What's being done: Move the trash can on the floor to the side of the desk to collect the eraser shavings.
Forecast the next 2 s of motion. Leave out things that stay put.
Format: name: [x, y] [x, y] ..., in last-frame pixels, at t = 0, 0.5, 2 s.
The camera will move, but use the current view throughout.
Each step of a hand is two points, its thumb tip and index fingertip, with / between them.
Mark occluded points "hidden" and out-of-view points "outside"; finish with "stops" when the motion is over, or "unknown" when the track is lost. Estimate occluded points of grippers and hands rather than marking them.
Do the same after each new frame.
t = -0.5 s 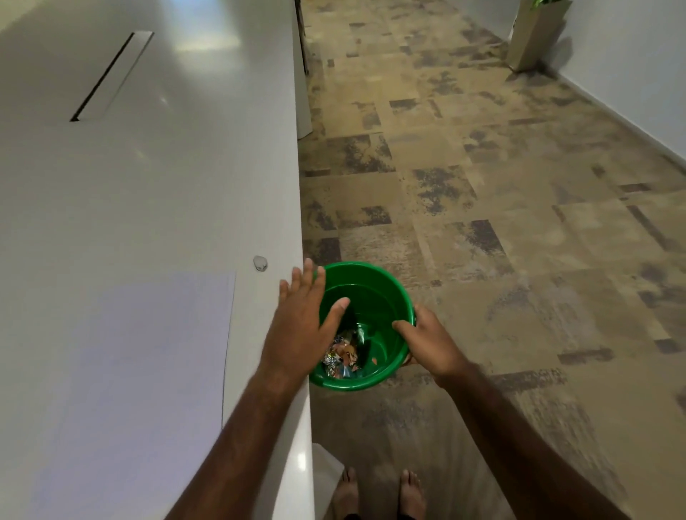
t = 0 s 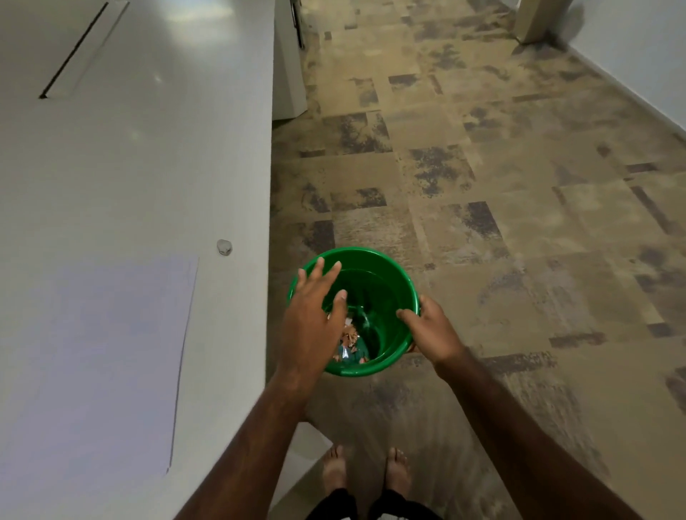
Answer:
green plastic trash can: [356, 311] [393, 326] [357, 352]
left hand: [343, 291]/[335, 258] [348, 323]/[341, 311] [335, 363]/[332, 357]
right hand: [401, 310]/[397, 303] [438, 320]/[435, 320] [383, 358]/[384, 355]

